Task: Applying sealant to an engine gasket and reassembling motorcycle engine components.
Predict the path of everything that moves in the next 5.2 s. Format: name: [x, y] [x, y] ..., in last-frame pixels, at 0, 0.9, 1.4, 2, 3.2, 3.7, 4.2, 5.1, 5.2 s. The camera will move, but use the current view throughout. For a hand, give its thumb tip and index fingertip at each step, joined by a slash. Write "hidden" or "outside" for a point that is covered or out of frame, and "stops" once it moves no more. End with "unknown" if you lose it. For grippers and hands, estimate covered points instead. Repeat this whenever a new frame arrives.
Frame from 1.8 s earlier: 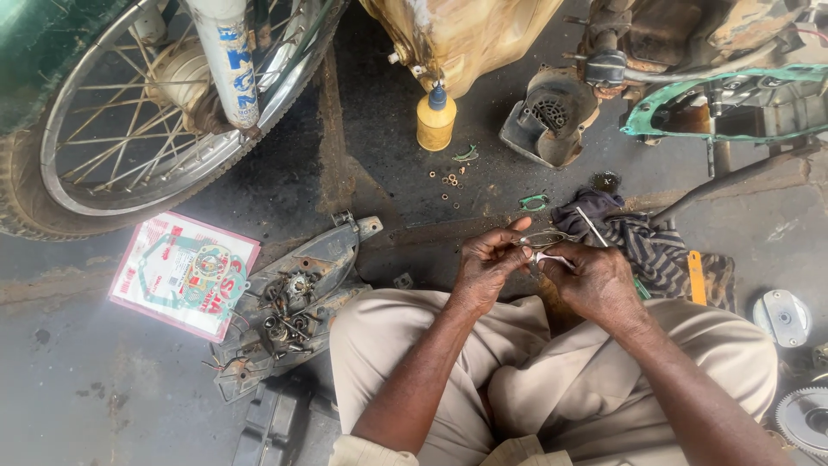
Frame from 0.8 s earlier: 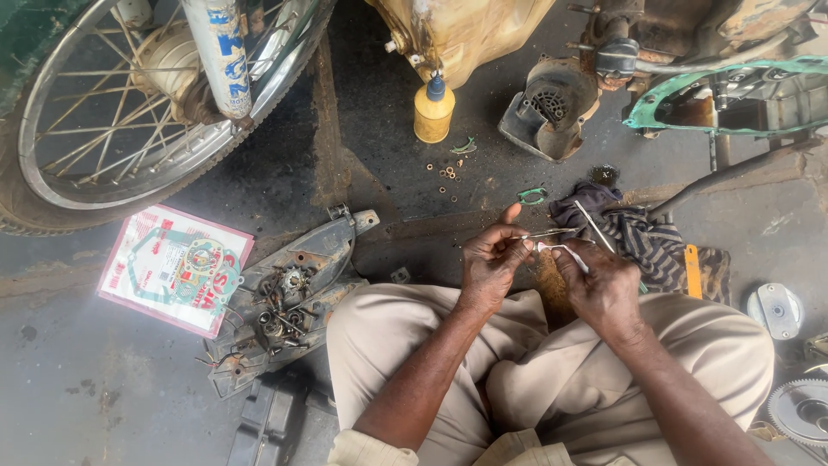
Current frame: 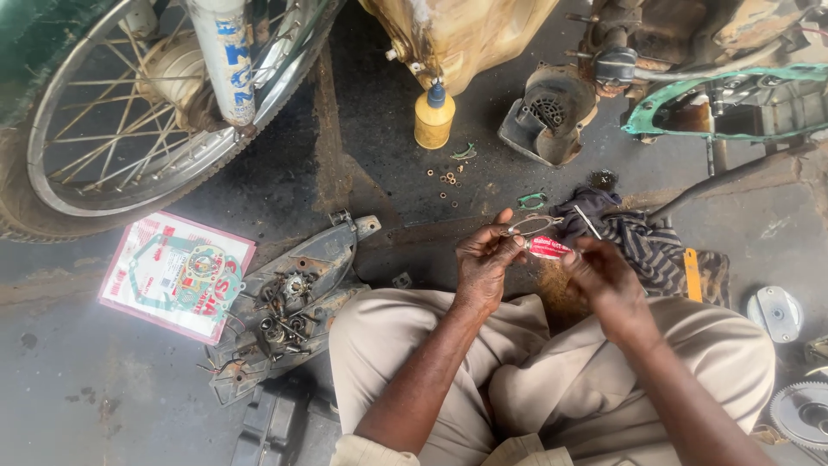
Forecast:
silver ring gasket with four bolt holes: [533, 225] [532, 224] [542, 230] [536, 235] [587, 243] [606, 254] [614, 259] [609, 256] [617, 260]
small red and white sealant tube: [550, 249] [549, 248] [554, 249] [569, 269] [780, 264] stops
left hand: [517, 240]/[515, 232] [517, 239]/[515, 232] [522, 241]/[521, 234] [523, 246]/[521, 236] [572, 261]/[570, 248] [579, 270]/[582, 264] [600, 287]/[599, 281] [590, 276]/[592, 275] [593, 282]/[597, 280]
right hand: [567, 254]/[573, 247] [570, 268]/[570, 240] [559, 260]/[555, 257] [585, 280]/[577, 286] [738, 322]/[739, 289] [624, 342]/[608, 325] [626, 324]/[614, 316] [615, 327]/[625, 303] [619, 325]/[629, 304]

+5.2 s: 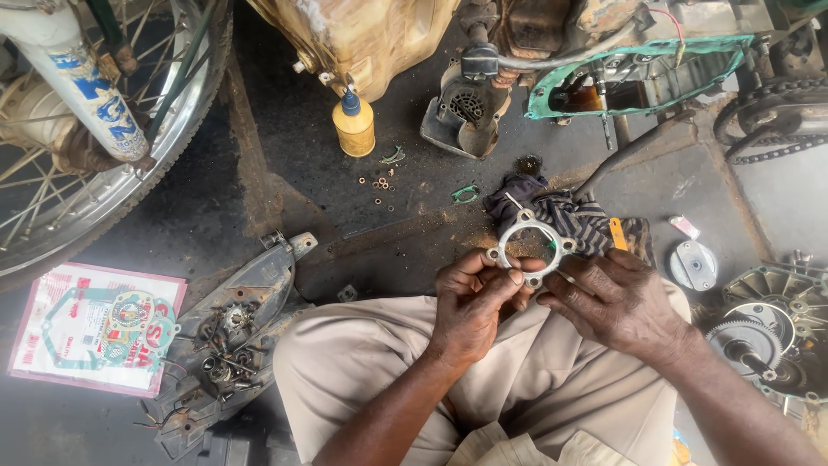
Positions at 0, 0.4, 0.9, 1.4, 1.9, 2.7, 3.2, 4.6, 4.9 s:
silver ring gasket with four bolt holes: [530, 247] [519, 243] [516, 245] [517, 246] [521, 250] [512, 262] [508, 272] [502, 258] [505, 263]
left hand: [513, 271]/[516, 268] [509, 268]/[510, 267] [505, 266]/[504, 265] [511, 273]/[512, 263] [512, 276]/[513, 270] [501, 285]/[507, 277] [497, 288]/[505, 276] [497, 287]/[496, 238] [496, 287]/[499, 232]
right hand: [545, 308]/[550, 287] [550, 298]/[557, 288] [550, 279]/[551, 254] [533, 302]/[529, 271] [559, 276]/[560, 249] [544, 281]/[533, 251] [541, 276]/[504, 244] [514, 311]/[488, 269] [532, 296]/[507, 254]

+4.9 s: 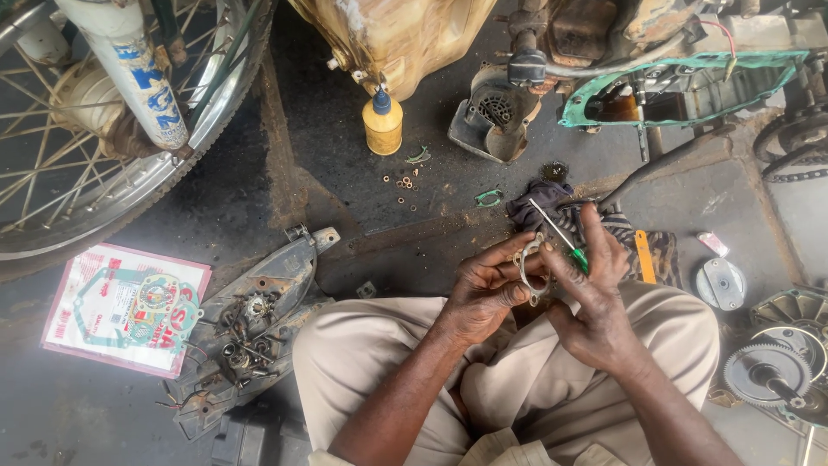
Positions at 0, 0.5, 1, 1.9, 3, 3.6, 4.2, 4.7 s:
left hand: [524, 291]/[530, 236] [524, 292]/[535, 241] [518, 290]/[541, 250] [525, 289]/[543, 260] [519, 280]/[534, 233] [515, 278]/[533, 230] [512, 270]/[519, 221] [522, 278]/[527, 226]
right hand: [559, 303]/[540, 259] [553, 327]/[521, 272] [574, 289]/[541, 253] [599, 317]/[564, 284] [595, 324]/[557, 285] [588, 315]/[553, 280] [548, 327]/[519, 284] [585, 294]/[548, 274]

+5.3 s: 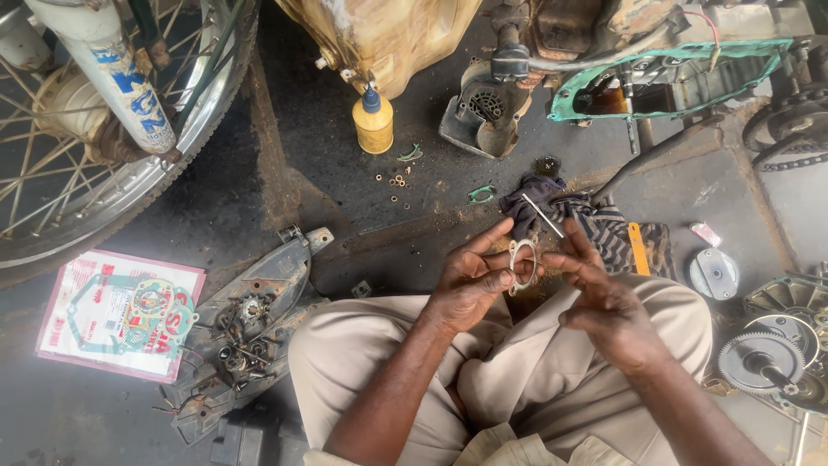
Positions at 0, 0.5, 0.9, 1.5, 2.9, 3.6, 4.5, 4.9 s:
silver ring gasket with four bolt holes: [523, 265] [515, 268] [514, 280] [515, 260] [525, 260] [522, 245] [505, 248] [510, 247]
left hand: [511, 278]/[506, 219] [506, 274]/[518, 249] [508, 277]/[524, 254] [505, 267]/[514, 237] [495, 253]/[505, 252] [514, 246]/[499, 217] [493, 246]/[486, 231] [492, 242]/[476, 208]
right hand: [564, 325]/[551, 269] [532, 309]/[515, 247] [537, 296]/[506, 248] [536, 323]/[512, 280] [550, 255]/[541, 242] [535, 261]/[542, 253] [517, 257]/[524, 257] [519, 255]/[519, 253]

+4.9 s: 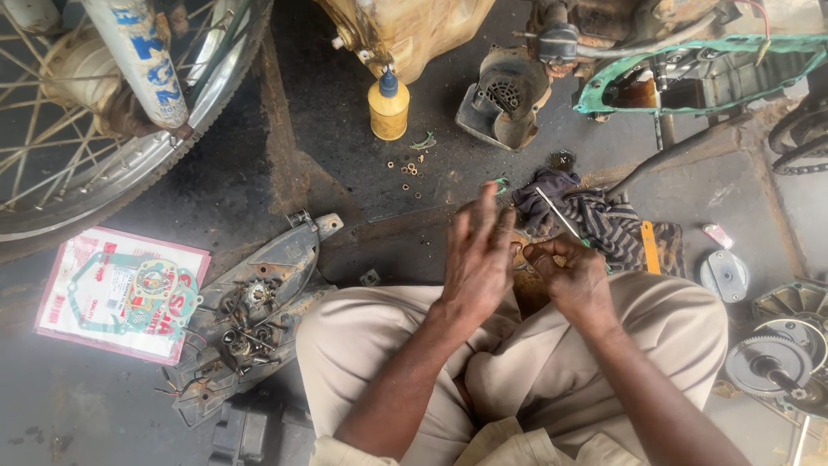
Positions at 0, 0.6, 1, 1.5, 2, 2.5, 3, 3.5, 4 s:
silver ring gasket with four bolt holes: [523, 246] [512, 245] [520, 240] [516, 234] [521, 239] [515, 248] [511, 257] [507, 268] [521, 265]
left hand: [506, 241]/[492, 205] [504, 235]/[495, 238] [511, 236]/[505, 217] [506, 226]/[499, 224] [526, 253]/[509, 225] [502, 261]/[523, 224] [490, 269]/[517, 246] [488, 274]/[503, 266] [499, 275]/[535, 245]
right hand: [532, 255]/[532, 253] [524, 252]/[532, 256] [530, 244]/[533, 243] [525, 249]/[530, 254] [527, 262]/[535, 254] [509, 287]/[532, 271] [505, 320]/[490, 256] [518, 295]/[507, 243] [539, 304]/[534, 251]

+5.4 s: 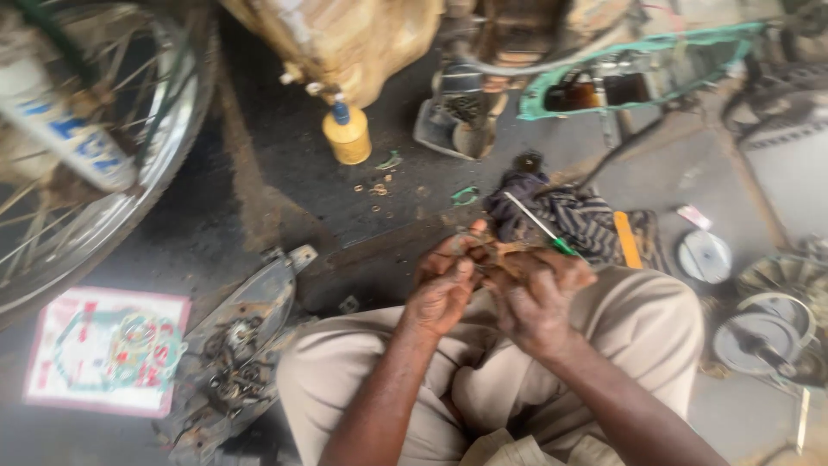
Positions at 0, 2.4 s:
silver ring gasket with four bolt holes: [489, 254] [361, 76]
left hand: [466, 264]/[477, 236] [345, 103]/[367, 46]
right hand: [485, 285]/[494, 275] [689, 209]/[687, 195]

